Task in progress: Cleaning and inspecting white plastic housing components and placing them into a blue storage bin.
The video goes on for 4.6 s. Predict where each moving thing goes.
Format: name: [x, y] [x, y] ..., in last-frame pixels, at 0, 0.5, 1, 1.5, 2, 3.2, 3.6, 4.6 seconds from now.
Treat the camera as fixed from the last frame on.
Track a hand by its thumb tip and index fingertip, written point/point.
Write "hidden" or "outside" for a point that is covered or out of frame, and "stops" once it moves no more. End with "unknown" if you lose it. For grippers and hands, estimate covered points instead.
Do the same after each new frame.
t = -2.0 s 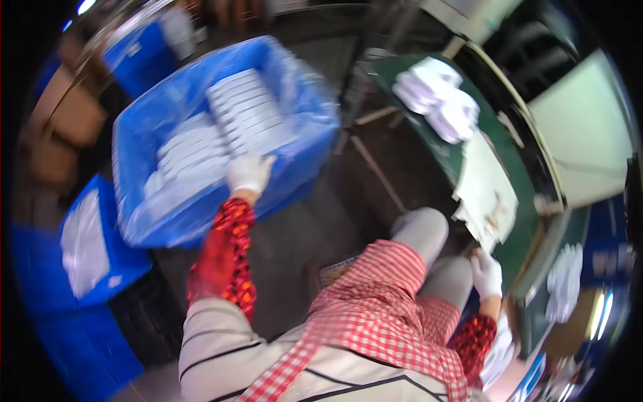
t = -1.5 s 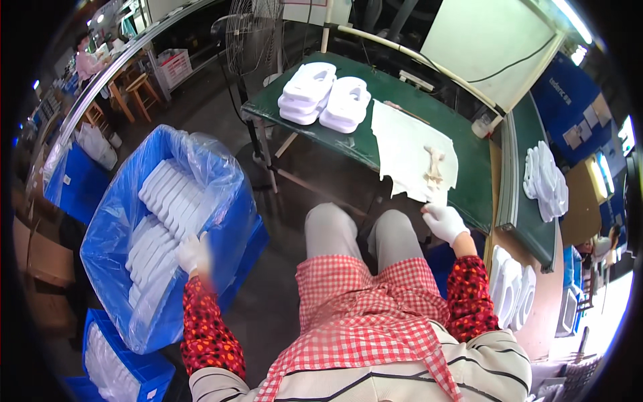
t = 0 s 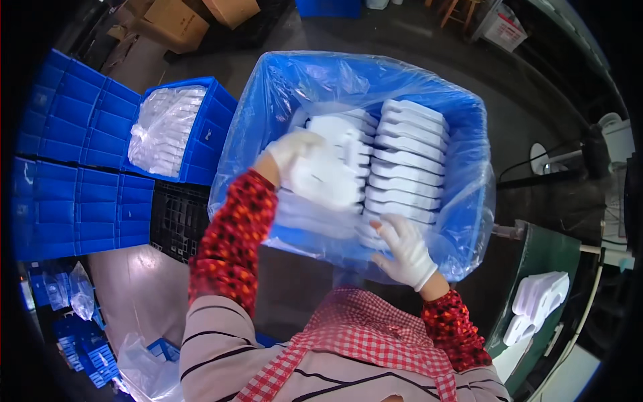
white plastic housing: [323, 173] [283, 118] [284, 120] [283, 118] [282, 119] [292, 119] stops
left hand: [322, 150]/[327, 146] [288, 104]/[285, 101] [286, 108]/[280, 98] [285, 105]/[284, 94] [284, 106]/[282, 96] [289, 117]/[286, 105] [313, 104]/[314, 102] [553, 274]/[545, 278]
right hand: [383, 254]/[382, 225] [401, 260]/[402, 254] [407, 256]/[407, 254] unknown

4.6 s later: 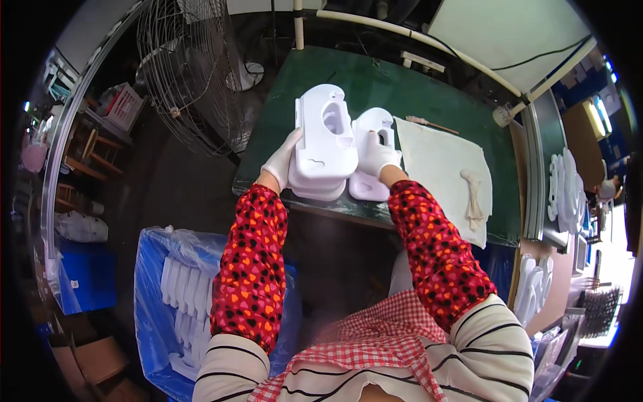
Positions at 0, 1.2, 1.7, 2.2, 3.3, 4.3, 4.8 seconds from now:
bunch of four white plastic housings: [340, 146] [398, 169] [281, 279] [209, 314] [175, 336] hidden hidden
left hand: [293, 128]/[308, 130] [355, 226]/[323, 177] [233, 275]/[232, 249] [199, 346]/[175, 324] [171, 326]/[163, 324] [290, 273]/[274, 260] [395, 210]/[388, 188]
right hand: [358, 151]/[375, 133] [400, 219]/[403, 172] [305, 260]/[300, 214] [251, 311]/[236, 294] [197, 339]/[201, 337] [455, 256]/[452, 251] [509, 289]/[505, 285]

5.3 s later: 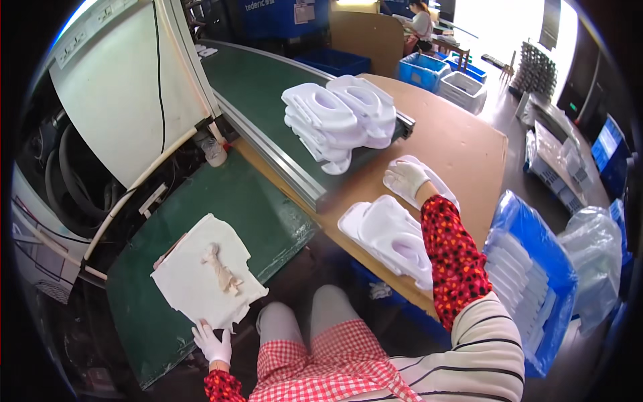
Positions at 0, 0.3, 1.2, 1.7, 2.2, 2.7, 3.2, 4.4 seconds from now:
stack of white plastic housing shells: [366, 106] [373, 105] [441, 160] [434, 181] [415, 188] [412, 192] stops
stack of white plastic housing shells: [321, 121] [321, 121] [321, 121] [321, 121] [321, 121] [321, 121] [339, 120] [251, 208]
left hand: [224, 337]/[199, 326] [230, 335]/[202, 321] [222, 331]/[196, 315] [223, 328]/[197, 312] [221, 331]/[196, 315] [224, 330]/[197, 316] [234, 326]/[207, 312] [270, 337]/[262, 331]
right hand: [387, 173]/[384, 172] [380, 158]/[377, 155] [463, 195]/[461, 180] [447, 212]/[439, 201] [442, 229]/[441, 217] [377, 189]/[371, 180] [358, 154]/[355, 151] [298, 239]/[293, 232]

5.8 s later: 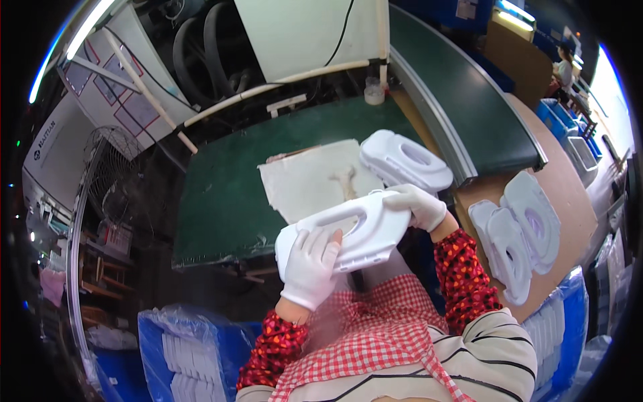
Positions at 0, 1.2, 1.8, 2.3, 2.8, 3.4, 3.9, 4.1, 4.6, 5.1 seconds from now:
white plastic housing with oval opening: [347, 233] [329, 250] [320, 268] [312, 235] [301, 214] [308, 212] [303, 214] [297, 216] [306, 228] [304, 239]
cloth-wrapped mallet: [347, 182] [347, 182] [347, 182] [349, 191] [334, 161] [336, 206] [343, 247] [344, 225] [379, 204] [336, 223]
left hand: [333, 264]/[337, 233] [336, 249]/[328, 224] [345, 287]/[340, 250] [299, 224]/[297, 230] [288, 206]/[281, 213] [291, 200]/[284, 213] [286, 199]/[280, 213] [276, 199]/[279, 210] [285, 217]/[309, 213] [285, 228]/[308, 224]
right hand: [390, 192]/[375, 194] [358, 258]/[352, 227] [362, 234]/[366, 216] [342, 183]/[348, 184] [343, 170]/[338, 166] [343, 203]/[341, 209] [349, 247]/[350, 256] [358, 230]/[351, 237] [379, 220]/[362, 231] [348, 226]/[343, 239]

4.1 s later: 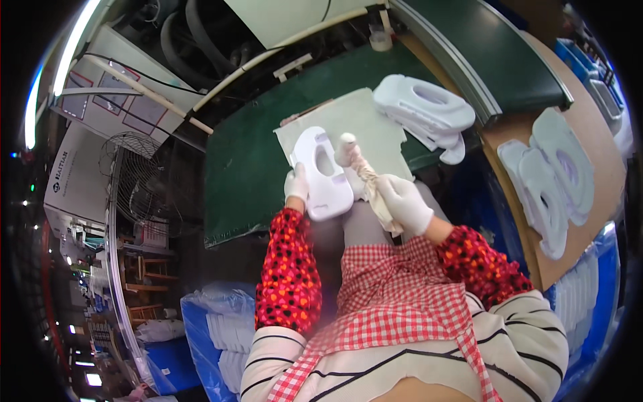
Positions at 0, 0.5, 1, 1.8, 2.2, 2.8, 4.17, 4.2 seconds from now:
white plastic housing with oval opening: [321, 174] [329, 184] [332, 197] [333, 217] [329, 180] [326, 184] [250, 201] [250, 201]
cloth-wrapped mallet: [367, 177] [398, 150] [357, 176] [358, 168] [363, 158] [348, 159] [382, 132] [383, 132]
left hand: [298, 161]/[304, 170] [307, 177]/[331, 169] [308, 187]/[332, 181] [310, 205]/[332, 200] [304, 175]/[305, 174] [311, 171]/[308, 172] [344, 165]/[345, 148] [348, 166]/[345, 149]
right hand: [382, 180]/[377, 189] [401, 167]/[385, 181] [371, 178]/[368, 191] [368, 167]/[361, 183] [373, 159]/[366, 172] [359, 158]/[359, 167] [364, 154]/[362, 128] [364, 158]/[362, 137]

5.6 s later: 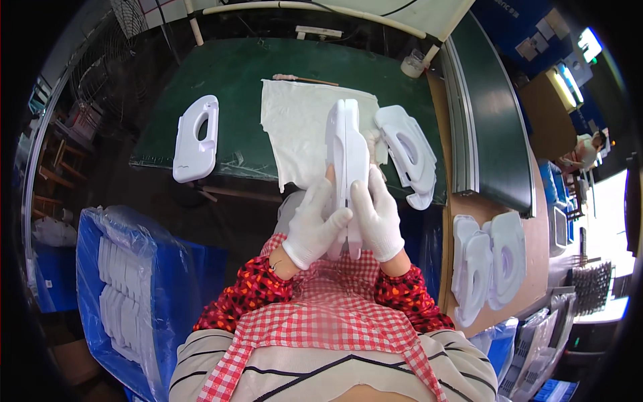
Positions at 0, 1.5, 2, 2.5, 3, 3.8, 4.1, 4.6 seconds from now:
white plastic housing with oval opening: [347, 173] [304, 149] [302, 148] [297, 148] [303, 141] [300, 123] [303, 135] [301, 132]
cloth-wrapped mallet: [376, 151] [363, 150] [357, 119] [334, 169] [332, 184] [355, 202] [331, 195] [377, 203]
left hand: [352, 212]/[327, 168] [303, 123]/[285, 133] [299, 124]/[280, 138] [295, 124]/[277, 134] [297, 120]/[279, 130] [282, 104]/[282, 116] [293, 116]/[281, 128] [286, 118]/[298, 123]
right hand: [358, 184]/[361, 164] [366, 153]/[374, 145] [359, 129]/[363, 124] [341, 163]/[335, 179] [341, 189]/[332, 200] [375, 217]/[360, 211] [342, 201]/[341, 207] [384, 212]/[361, 219]

